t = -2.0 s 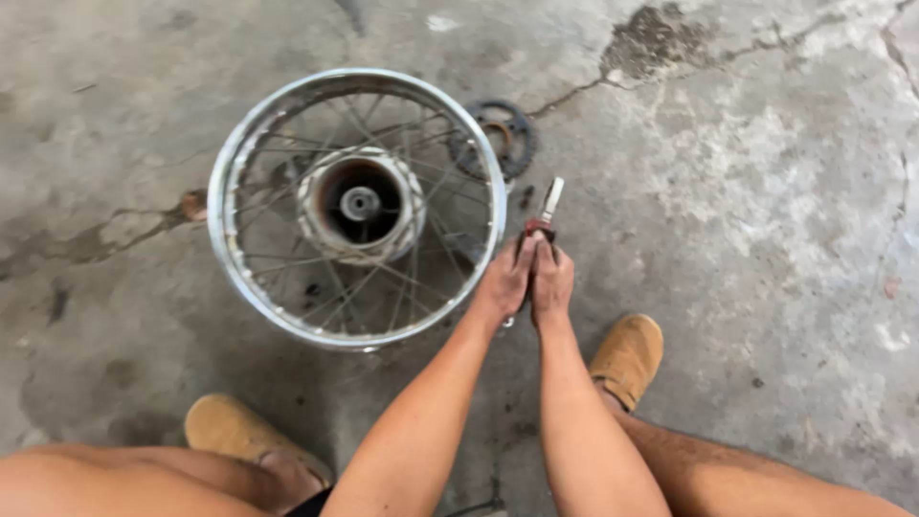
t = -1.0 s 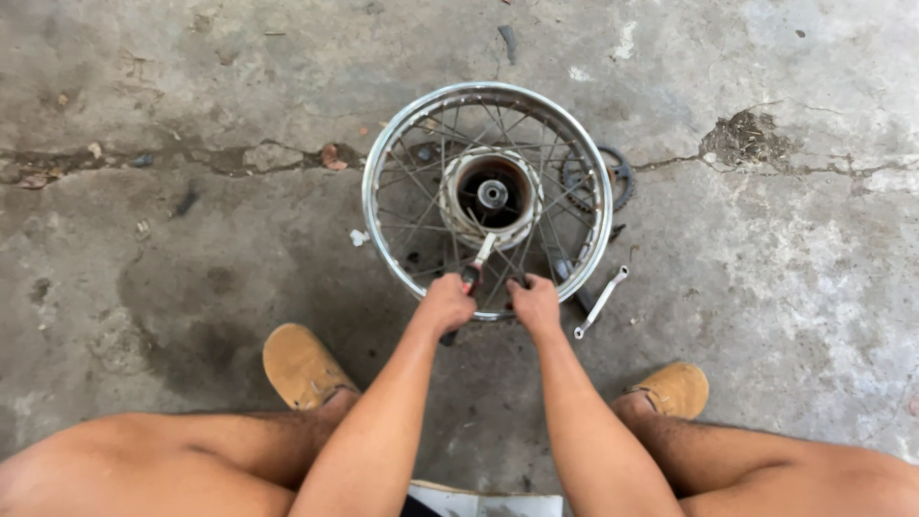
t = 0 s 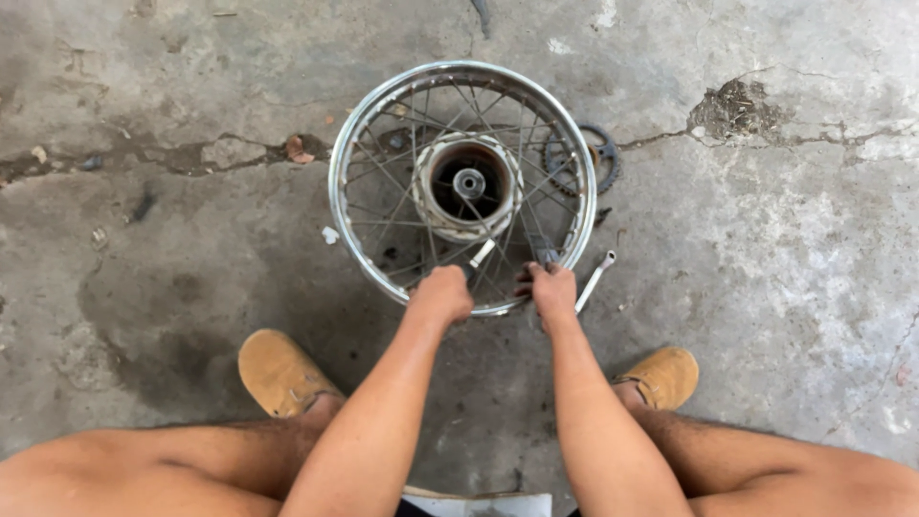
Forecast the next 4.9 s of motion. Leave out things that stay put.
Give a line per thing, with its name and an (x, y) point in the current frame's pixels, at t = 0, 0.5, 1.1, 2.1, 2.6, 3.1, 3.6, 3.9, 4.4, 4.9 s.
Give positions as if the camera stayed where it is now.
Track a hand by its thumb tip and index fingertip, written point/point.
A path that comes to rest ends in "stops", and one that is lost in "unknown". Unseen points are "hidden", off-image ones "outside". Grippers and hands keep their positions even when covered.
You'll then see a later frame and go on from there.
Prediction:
red-and-black-handled pliers: (467, 273) (468, 277) (473, 275) (478, 295) (464, 295) (465, 302) (466, 303) (467, 296) (467, 293) (469, 285)
small dark metal hand tool: (541, 263) (513, 271) (555, 282) (548, 299) (542, 301) (539, 303) (542, 299) (545, 292) (541, 298) (539, 304)
thin metal spoke: (487, 231) (485, 241) hidden (493, 272) hidden hidden hidden hidden hidden hidden
left hand: (460, 303)/(454, 298) (464, 303)/(454, 300) (481, 290)/(459, 295) (479, 312)/(471, 304) (460, 318)/(453, 303) (458, 329)/(447, 306) (463, 321)/(450, 302) (462, 319)/(444, 295) (467, 315)/(459, 293) (463, 300)/(463, 292)
right hand: (533, 264)/(531, 268) (507, 283)/(510, 278) (559, 286)/(558, 282) (543, 311)/(545, 306) (534, 315)/(535, 310) (531, 317)/(532, 311) (536, 311)/(536, 305) (537, 307)/(539, 302) (530, 310)/(536, 305) (529, 313)/(532, 309)

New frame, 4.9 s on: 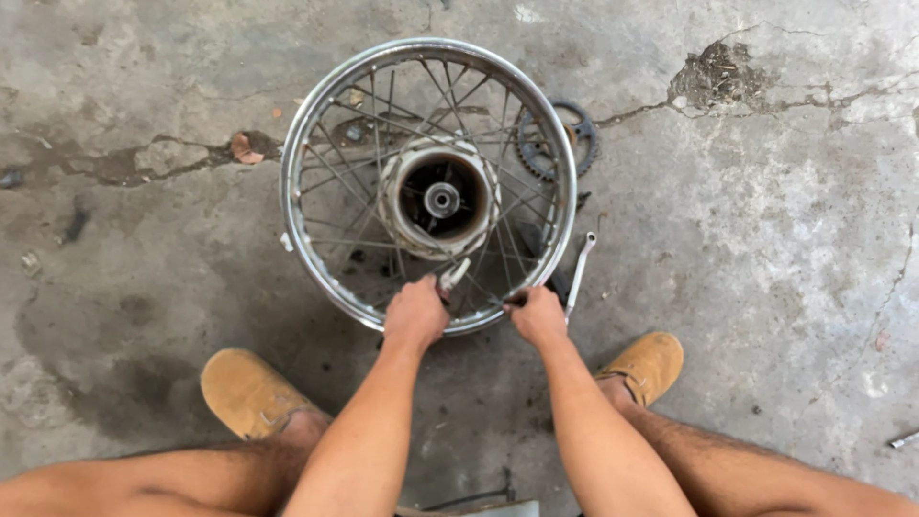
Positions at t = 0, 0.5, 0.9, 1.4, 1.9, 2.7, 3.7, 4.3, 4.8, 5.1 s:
red-and-black-handled pliers: (442, 289) (443, 297) (439, 297) (423, 308) stops
small dark metal hand tool: (517, 299) (514, 299) (515, 299) (514, 299) (513, 301) (514, 301) (514, 306) (520, 302) (511, 295) (496, 311)
thin metal spoke: hidden (473, 289) (472, 287) (467, 287) (468, 290) (460, 287) (457, 288) (460, 289) (457, 285) (451, 284)
left hand: (436, 307)/(436, 294) (434, 317)/(435, 292) (429, 316)/(432, 303) (442, 281)/(423, 288) (430, 296)/(429, 300) (439, 296)/(437, 296) stops
right hand: (506, 309)/(510, 304) (505, 310)/(508, 303) (505, 312)/(509, 305) (505, 311)/(508, 304) (503, 312)/(506, 306) (504, 314)/(507, 306) (503, 316)/(506, 310) (517, 317)/(519, 312) (513, 305)/(514, 302) (499, 325)/(498, 321)

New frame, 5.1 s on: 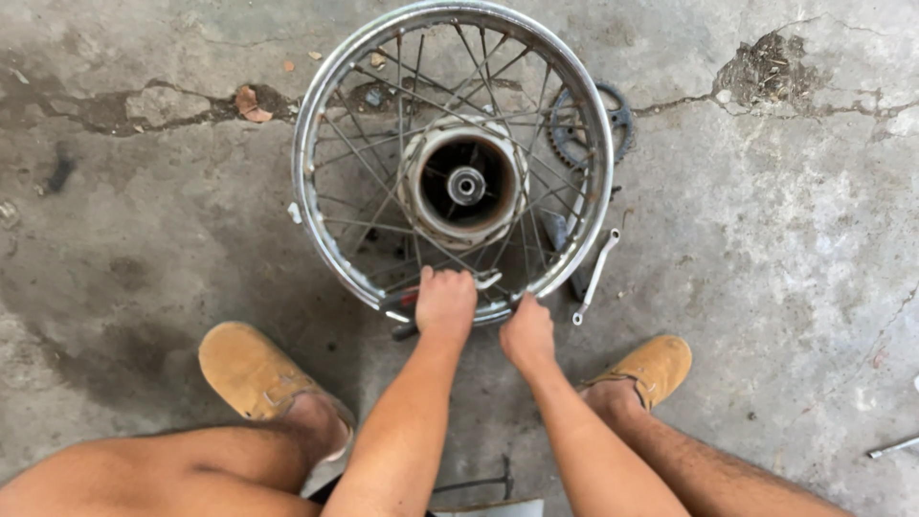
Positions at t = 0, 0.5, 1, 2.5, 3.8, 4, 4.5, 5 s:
spoked motorcycle wheel: (461, 177) (463, 174) (471, 176) (476, 180) (472, 182) stops
red-and-black-handled pliers: (442, 293) (444, 294) (433, 304) (450, 299) (458, 293) (461, 299) stops
small dark metal hand tool: (515, 302) (513, 316) (518, 301) (515, 311) (546, 297) (551, 298) (551, 296) (545, 292)
thin metal spoke: (471, 269) (470, 268) (478, 268) (494, 283) stops
left hand: (461, 279)/(462, 288) (462, 278)/(463, 284) (449, 295)/(449, 285) (461, 301)/(447, 284) (453, 299)/(459, 305) (455, 303)/(462, 307) stops
right hand: (518, 317)/(516, 311) (505, 323)/(507, 318) (510, 309)/(511, 301) (509, 321)/(509, 313) (540, 310)/(538, 305) (543, 311)/(540, 306) (547, 310)/(545, 303) (536, 308)/(535, 300)

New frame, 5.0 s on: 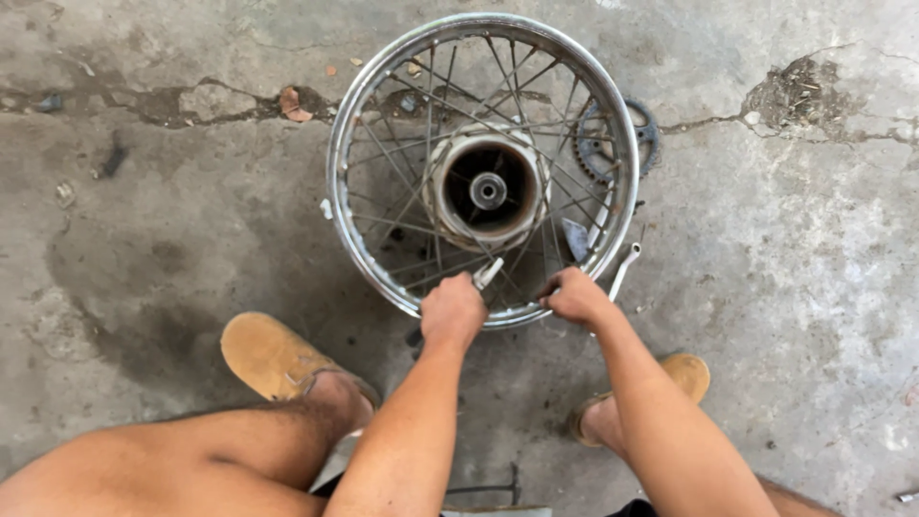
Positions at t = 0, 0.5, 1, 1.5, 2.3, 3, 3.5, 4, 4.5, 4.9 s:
spoked motorcycle wheel: (487, 182) (482, 181) (481, 183) (482, 180) (484, 187) (482, 180) (477, 177) (477, 151) stops
red-and-black-handled pliers: (470, 289) (468, 288) (465, 290) (465, 289) (469, 291) (467, 287) (464, 279) (450, 267) (416, 257) (411, 276)
small dark metal hand tool: (550, 290) (551, 295) (549, 290) (551, 282) (543, 292) (521, 309) (545, 307) (548, 279) (526, 283) (526, 276)
thin metal spoke: (507, 279) (505, 276) (504, 280) (502, 274) (499, 271) (488, 256) (488, 264) stops
left hand: (466, 297)/(469, 300) (463, 295)/(467, 298) (460, 295)/(467, 300) (462, 292)/(467, 295) (462, 295)/(470, 300) (460, 292)/(467, 296) (463, 290)/(460, 286) (451, 279)/(441, 273) (427, 262)/(422, 258) (425, 267)/(423, 253)
right hand: (541, 304)/(541, 298) (544, 309)/(543, 306) (542, 305)/(542, 301) (546, 295)/(547, 293) (535, 304)/(538, 302) (509, 317)/(527, 309) (532, 305)/(538, 305) (532, 280)/(535, 289) (505, 288)/(511, 294) (503, 281)/(507, 287)

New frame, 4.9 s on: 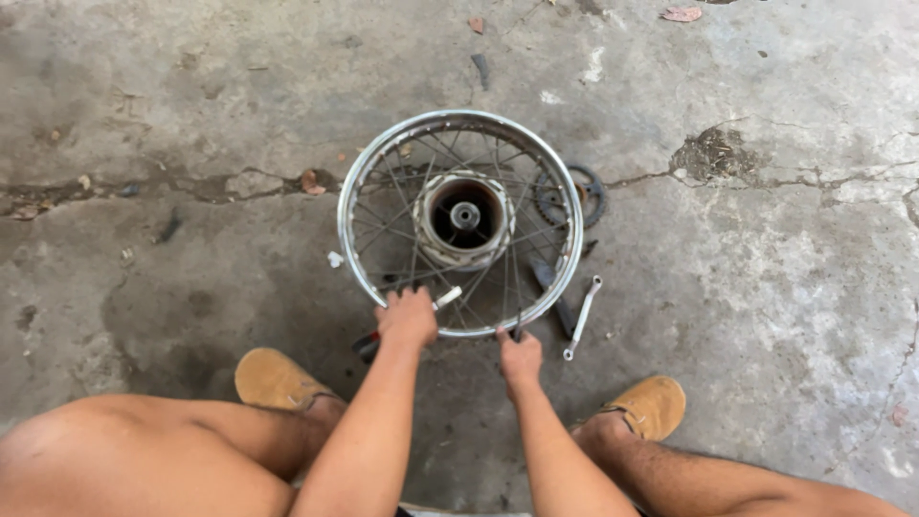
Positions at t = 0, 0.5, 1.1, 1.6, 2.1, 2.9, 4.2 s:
red-and-black-handled pliers: (412, 317) (406, 321) (452, 325) (461, 335) (457, 341) (485, 350) (489, 370)
small dark metal hand tool: (517, 327) (521, 342) (512, 350) (508, 340) (501, 335) (539, 323) (531, 330)
thin metal spoke: (465, 303) (464, 308) (448, 302) (440, 295) (429, 305) hidden hidden
left hand: (423, 308)/(423, 301) (416, 311)/(418, 314) (455, 336)/(447, 329) (467, 343)/(459, 341) (459, 339)/(458, 342) (488, 360)/(492, 349) (491, 382)/(488, 381)
right hand: (496, 332)/(503, 340) (516, 346)/(513, 348) (494, 351)/(501, 348) (495, 335)/(507, 335) (491, 333)/(495, 333) (517, 334)/(520, 335) (514, 325)/(517, 326)

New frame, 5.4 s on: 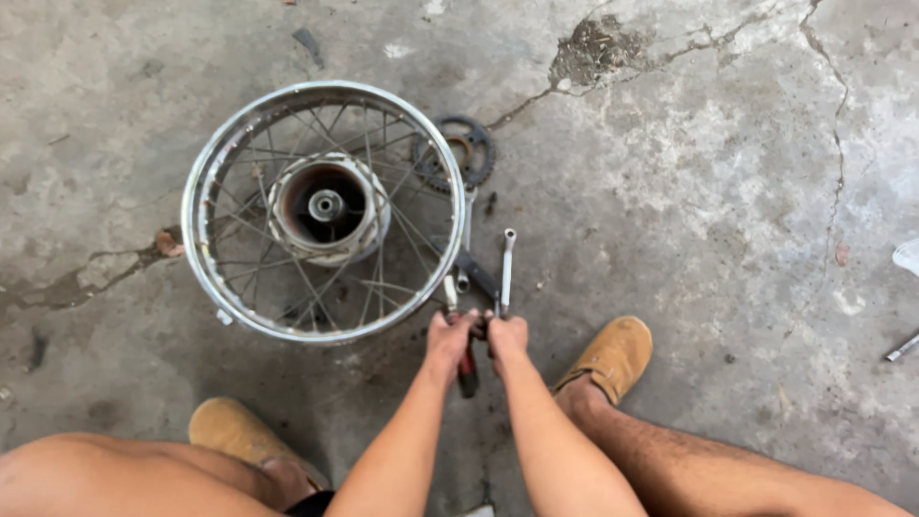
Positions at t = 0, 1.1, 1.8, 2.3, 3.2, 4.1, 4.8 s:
spoked motorcycle wheel: (324, 208) (324, 208) (324, 208) (324, 208) (345, 202) (326, 205) (326, 206)
red-and-black-handled pliers: (458, 330) (530, 272) (514, 302) (459, 319) (432, 346) (447, 352) (451, 336)
small dark metal hand tool: (497, 312) (549, 288) (475, 307) (396, 328) hidden hidden hidden
left hand: (474, 314)/(462, 321) (552, 275)/(537, 274) (537, 285)/(523, 291) (404, 333)/(395, 318) (377, 364)/(364, 330) (397, 351)/(387, 313) (396, 338)/(384, 313)
right hand: (486, 315)/(492, 326) (540, 293)/(535, 299) (512, 298)/(511, 310) (444, 299)/(461, 304) (409, 333)/(425, 341) (429, 342)/(446, 340) (436, 338)/(460, 328)

